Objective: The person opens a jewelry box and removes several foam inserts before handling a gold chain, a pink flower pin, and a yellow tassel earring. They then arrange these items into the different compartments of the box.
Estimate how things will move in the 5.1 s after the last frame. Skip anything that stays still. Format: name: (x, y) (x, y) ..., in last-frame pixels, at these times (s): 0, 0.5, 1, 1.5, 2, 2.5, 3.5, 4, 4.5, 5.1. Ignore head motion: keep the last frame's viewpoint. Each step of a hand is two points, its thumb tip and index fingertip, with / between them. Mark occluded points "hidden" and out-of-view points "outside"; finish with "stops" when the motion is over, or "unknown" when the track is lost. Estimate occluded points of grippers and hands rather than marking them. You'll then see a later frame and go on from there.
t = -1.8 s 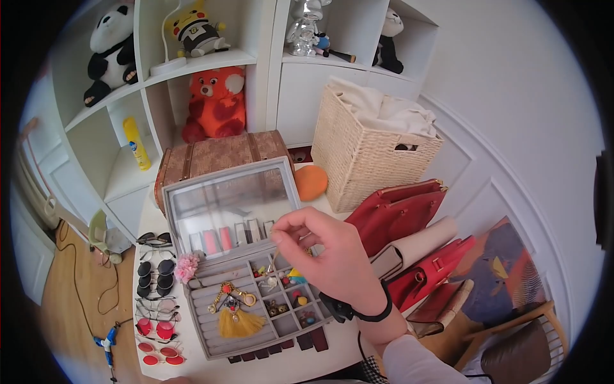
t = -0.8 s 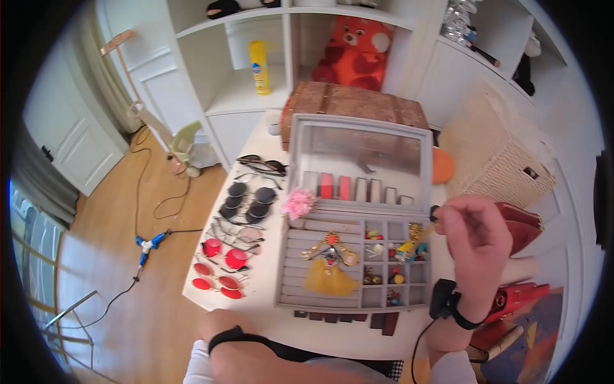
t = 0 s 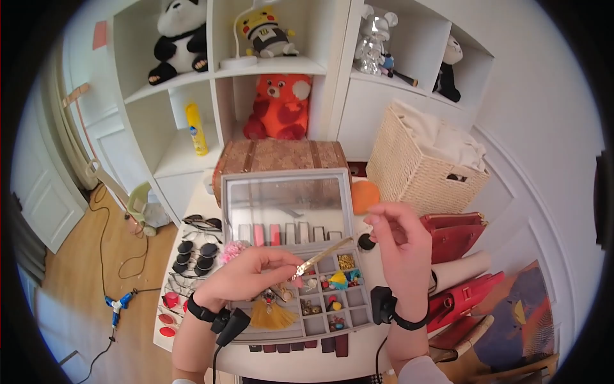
gold LOVE bracelet: (309, 265) (281, 292) (282, 297) (287, 254) (279, 264) (286, 301) (278, 300) (262, 319) (260, 316) (256, 319)
left hand: (295, 272)/(305, 270) (268, 290)/(291, 282) (271, 289)/(294, 279) (265, 282)/(273, 236) (272, 297)/(262, 254) (269, 307)/(278, 300) (257, 307)/(257, 303) (245, 319)/(245, 309) (232, 316)/(232, 310) (239, 317)/(238, 311)
right hand: (373, 218)/(374, 210) (329, 277)/(329, 267) (307, 302)/(290, 274) (292, 288)/(297, 259) (299, 280)/(299, 268) (289, 289)/(293, 278) (276, 311)/(276, 300) (283, 320)/(273, 309) (285, 337)/(267, 313) (270, 332)/(267, 324)

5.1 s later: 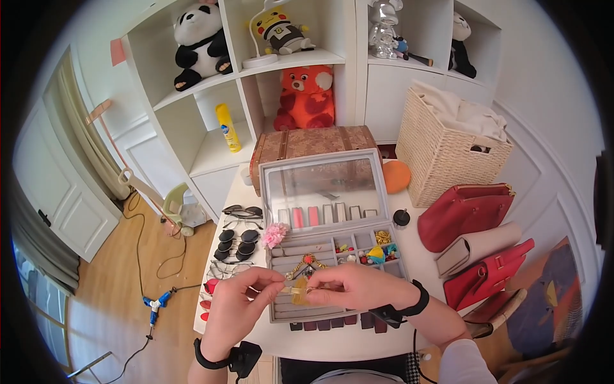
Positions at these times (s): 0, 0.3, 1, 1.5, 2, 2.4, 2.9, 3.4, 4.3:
gold LOVE bracelet: (297, 290) (309, 295) (311, 291) (308, 292) stops
left hand: (281, 288)/(280, 283) (278, 293)/(281, 290) (280, 295)/(275, 292) (279, 295)/(278, 292) (273, 297)/(273, 292) (284, 300)/(285, 290) (279, 295)/(279, 288) (282, 296)/(283, 288) (251, 294)/(252, 289)
right hand: (311, 302)/(308, 296) (331, 291)/(327, 283) (344, 284)/(344, 281) (340, 287)/(342, 283) (340, 286)/(340, 281) (343, 294)/(343, 287) (366, 279)/(365, 275) (355, 285)/(358, 281) (355, 284)/(361, 279)

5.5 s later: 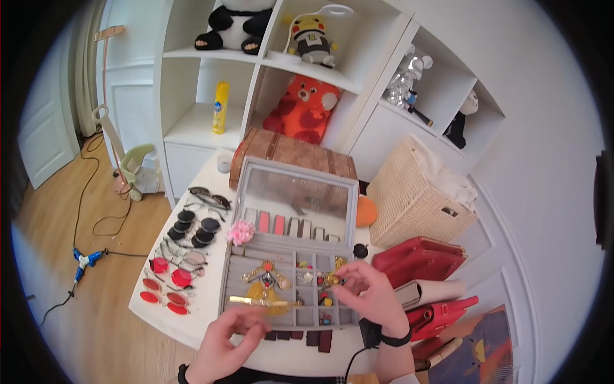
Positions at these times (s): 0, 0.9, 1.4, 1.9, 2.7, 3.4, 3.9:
bronze beaded jewelry piece: (331, 280) (266, 326) (239, 332) (228, 343) hidden hidden hidden
left hand: (258, 329)/(261, 314) (276, 331)/(289, 317) (251, 340)/(262, 322) (242, 353)/(248, 331) (181, 297)/(184, 293) (183, 319)/(187, 318) (186, 320)/(190, 319)
right hand: (332, 289)/(336, 274) (298, 345)/(293, 326) (297, 356)/(288, 345) outside (306, 295)/(307, 300) stops

